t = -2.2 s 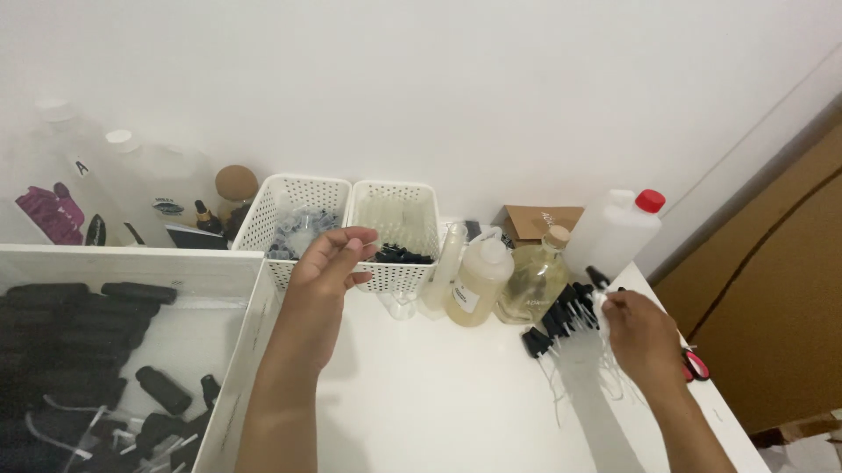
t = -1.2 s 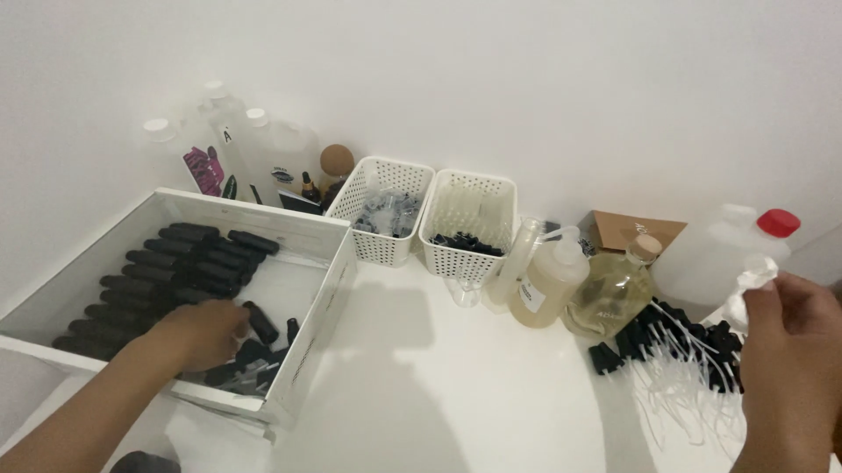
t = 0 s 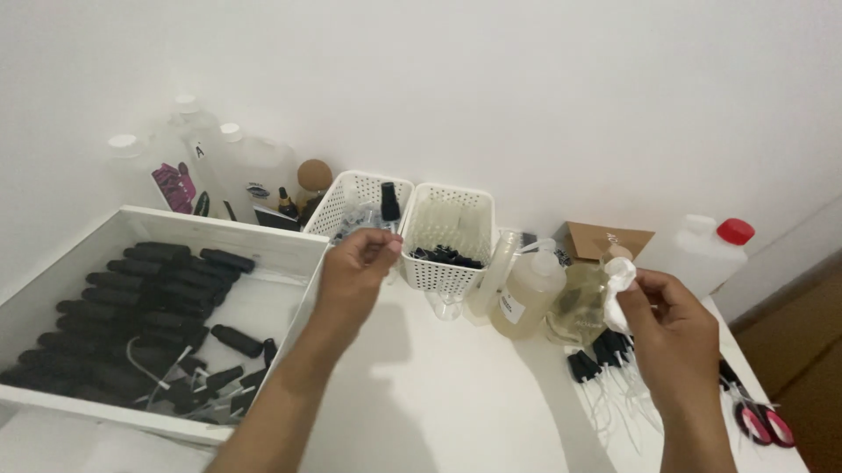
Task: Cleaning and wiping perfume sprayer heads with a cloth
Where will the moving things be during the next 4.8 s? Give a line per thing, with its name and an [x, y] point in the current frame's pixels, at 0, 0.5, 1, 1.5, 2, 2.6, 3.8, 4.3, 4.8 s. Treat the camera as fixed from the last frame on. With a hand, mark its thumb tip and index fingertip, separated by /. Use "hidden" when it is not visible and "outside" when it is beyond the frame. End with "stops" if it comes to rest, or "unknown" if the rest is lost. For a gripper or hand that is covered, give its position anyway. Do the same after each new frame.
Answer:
white wiping cloth: [617, 289] [551, 298] [481, 263] [449, 273] [495, 302] [436, 299] [490, 289] [447, 324] [475, 270]
black sprayer head with tube: [389, 205] [466, 222] [472, 229] [433, 225] [418, 221] [398, 213] [385, 219] [407, 223] [467, 247]
left hand: [400, 245]/[400, 243] [474, 263]/[475, 259] [482, 267]/[480, 274] [432, 231]/[441, 224] [414, 229]/[433, 222] [392, 220]/[412, 213] [385, 230]/[401, 224] [401, 228]/[420, 222] [454, 250]/[454, 253]
right hand: [626, 285]/[623, 277] [558, 289]/[554, 279] [492, 248]/[482, 252] [462, 263]/[456, 292] [505, 294]/[519, 327] [439, 288]/[422, 334] [498, 278]/[469, 294] [452, 310]/[438, 346] [477, 265]/[484, 258]

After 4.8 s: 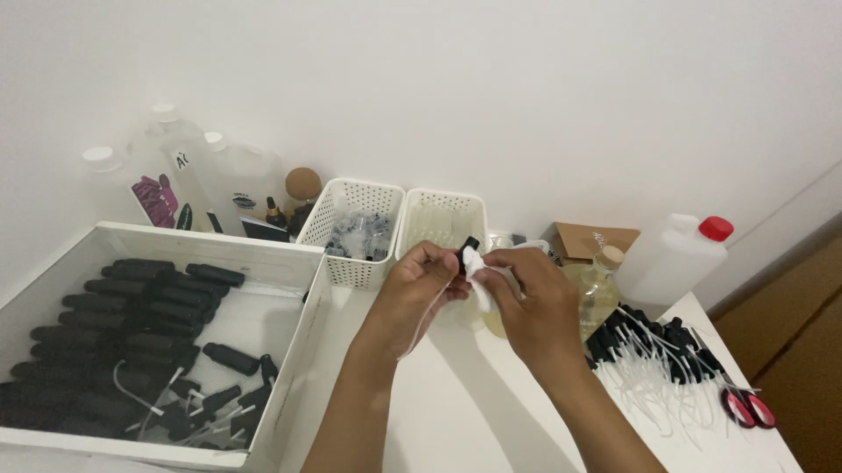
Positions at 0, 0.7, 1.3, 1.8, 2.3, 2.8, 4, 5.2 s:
white wiping cloth: [478, 276] [464, 262] [461, 263] [482, 244] [471, 254] [487, 248] [475, 240] [475, 241]
black sprayer head with tube: [467, 252] [452, 269] [452, 270] [463, 260] [458, 263] [469, 256] [458, 255] [467, 257]
left hand: [454, 256]/[453, 259] [448, 257]/[442, 267] [454, 264]/[450, 259] [456, 269]/[453, 258] [469, 285]/[451, 258] [480, 280]/[457, 246] [459, 272]/[446, 259] [460, 264]/[460, 251]
right hand: [479, 270]/[486, 263] [467, 255]/[473, 253] [462, 257]/[469, 249] [488, 234]/[492, 230] [471, 246]/[474, 245] [491, 239]/[501, 239] [478, 232]/[487, 230] [483, 235]/[488, 232]

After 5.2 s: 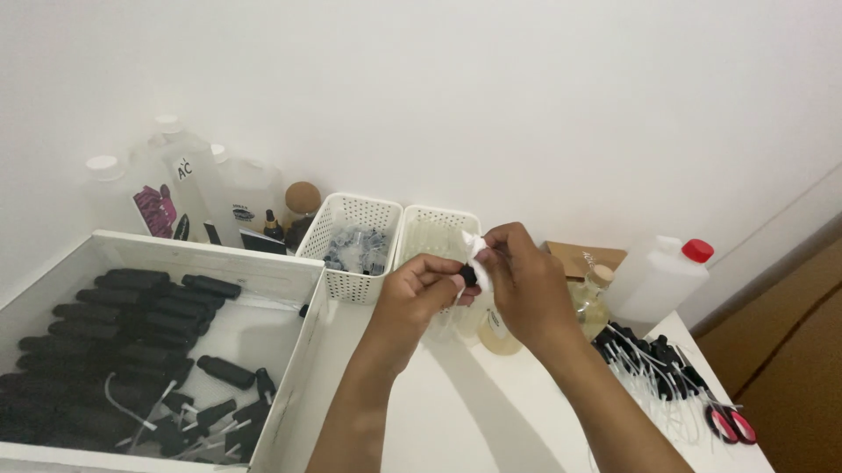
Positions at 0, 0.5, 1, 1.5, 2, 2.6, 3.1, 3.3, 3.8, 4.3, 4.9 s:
white wiping cloth: [476, 259] [473, 265] [500, 235] [472, 264] [461, 305] [501, 306] [502, 238] [515, 280] [603, 319] [664, 346] [646, 315]
black sprayer head with tube: [468, 275] [459, 276] [454, 258] [451, 256] [425, 247] [403, 246] [474, 286] [460, 269] [661, 274] [635, 337] hidden
left hand: [462, 281]/[461, 269] [465, 291]/[447, 266] [452, 276]/[437, 249] [452, 268]/[453, 240] [420, 260]/[429, 235] [397, 250]/[409, 231] [469, 292]/[470, 279] [455, 275]/[471, 254] [478, 285]/[483, 265] [457, 287]/[461, 279] [153, 389]/[158, 404]
right hand: [484, 254]/[489, 250] [474, 259]/[486, 254] [503, 232]/[513, 233] [479, 271]/[468, 270] [464, 304]/[478, 336] [503, 307]/[525, 343] [509, 239]/[501, 257] [520, 285]/[528, 233] [670, 309]/[654, 309] [645, 334]/[651, 338] [661, 321]/[636, 288]

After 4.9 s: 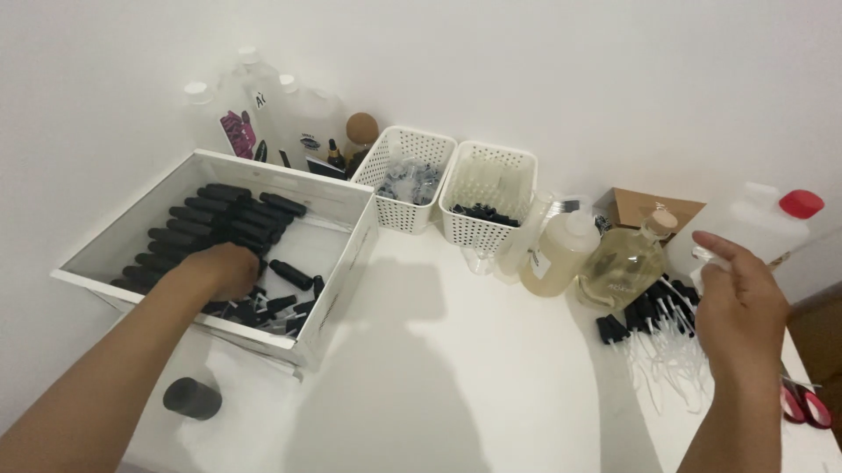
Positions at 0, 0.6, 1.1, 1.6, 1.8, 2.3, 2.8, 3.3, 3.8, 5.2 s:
white wiping cloth: [704, 265] [700, 262] [685, 258] [607, 259] [577, 267] [526, 206] [514, 197] [481, 228] [556, 217] [530, 175]
black sprayer head with tube: hidden [273, 233] [346, 177] [501, 171] [484, 168] [507, 173] [502, 172] [446, 167] [464, 168] [514, 208]
left hand: [238, 280]/[242, 293] [245, 264]/[253, 248] [331, 217]/[344, 207] [503, 215]/[512, 207] [498, 219]/[497, 208] [512, 221]/[504, 192] [500, 214]/[506, 182] [437, 173]/[457, 166] [453, 173]/[480, 174] [499, 206]/[509, 206]
right hand: [720, 274]/[698, 237] [711, 270]/[691, 232] [682, 255]/[683, 219] [609, 253]/[611, 246] [586, 259]/[581, 251] [535, 200]/[539, 193] [516, 198]/[513, 198] [488, 227]/[487, 242] [560, 220]/[554, 226] [542, 173]/[549, 173]

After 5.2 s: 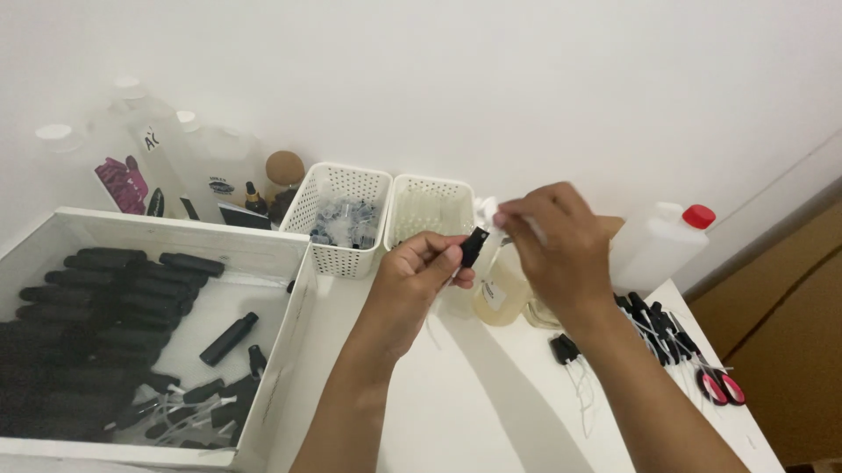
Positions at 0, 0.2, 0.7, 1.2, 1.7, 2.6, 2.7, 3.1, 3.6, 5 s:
white wiping cloth: [485, 214] [455, 257] [497, 203] [453, 242] [462, 234] [448, 238] [440, 245] [475, 207] [451, 243] [469, 222]
black sprayer head with tube: [472, 248] [473, 239] [461, 245] [450, 255] [444, 239] [438, 249] [444, 236] [453, 251] [449, 259] [452, 248]
left hand: [457, 248]/[466, 246] [455, 249]/[468, 248] [446, 243]/[464, 238] [440, 244]/[451, 242] [433, 236]/[451, 239] [430, 234]/[445, 241] [432, 237]/[449, 243] [440, 236]/[453, 244] [441, 244]/[455, 248] [434, 239]/[450, 246]
right hand: [497, 211]/[505, 211] [468, 260]/[470, 261] [504, 208]/[517, 211] [466, 245]/[471, 243] [476, 234]/[477, 234] [461, 245]/[463, 244] [453, 246]/[455, 246] [485, 207]/[490, 205] [464, 244]/[467, 244] [482, 222]/[481, 222]

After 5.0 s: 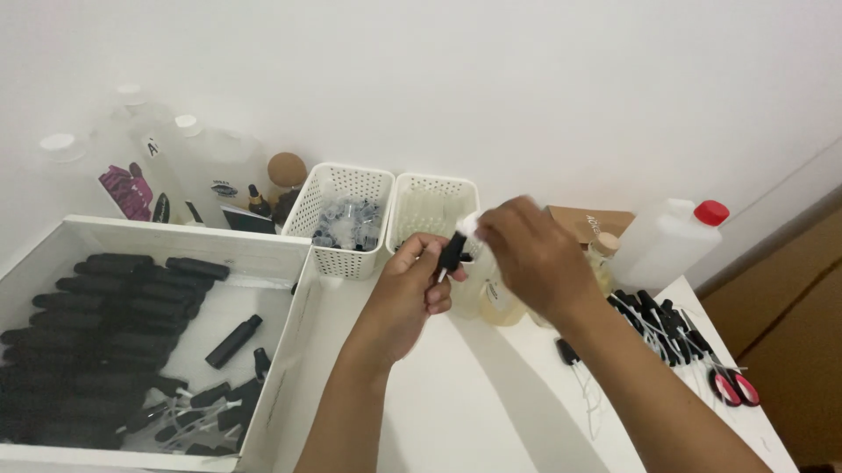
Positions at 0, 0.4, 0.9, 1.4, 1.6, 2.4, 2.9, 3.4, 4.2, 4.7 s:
white wiping cloth: [468, 226] [458, 245] [461, 241] [472, 224] [452, 231] [450, 243] [455, 237] [476, 213] [460, 297] [508, 251]
black sprayer head with tube: [453, 252] [451, 259] [449, 256] [447, 252] [443, 251] [447, 260] [451, 256] [447, 249] [415, 218] [494, 244]
left hand: [435, 243]/[450, 250] [437, 245]/[458, 248] [428, 248]/[457, 253] [431, 245]/[458, 248] [429, 244]/[452, 245] [459, 270]/[451, 249] [470, 272]/[444, 254] [458, 267]/[435, 256] [408, 230]/[423, 219] [486, 253]/[501, 248]
right hand: [482, 226]/[481, 226] [468, 249]/[472, 246] [474, 242]/[475, 241] [484, 224]/[488, 223] [466, 231]/[465, 231] [465, 247]/[465, 244] [464, 242]/[465, 237] [484, 215]/[489, 212] [467, 292]/[455, 328] [508, 261]/[525, 243]

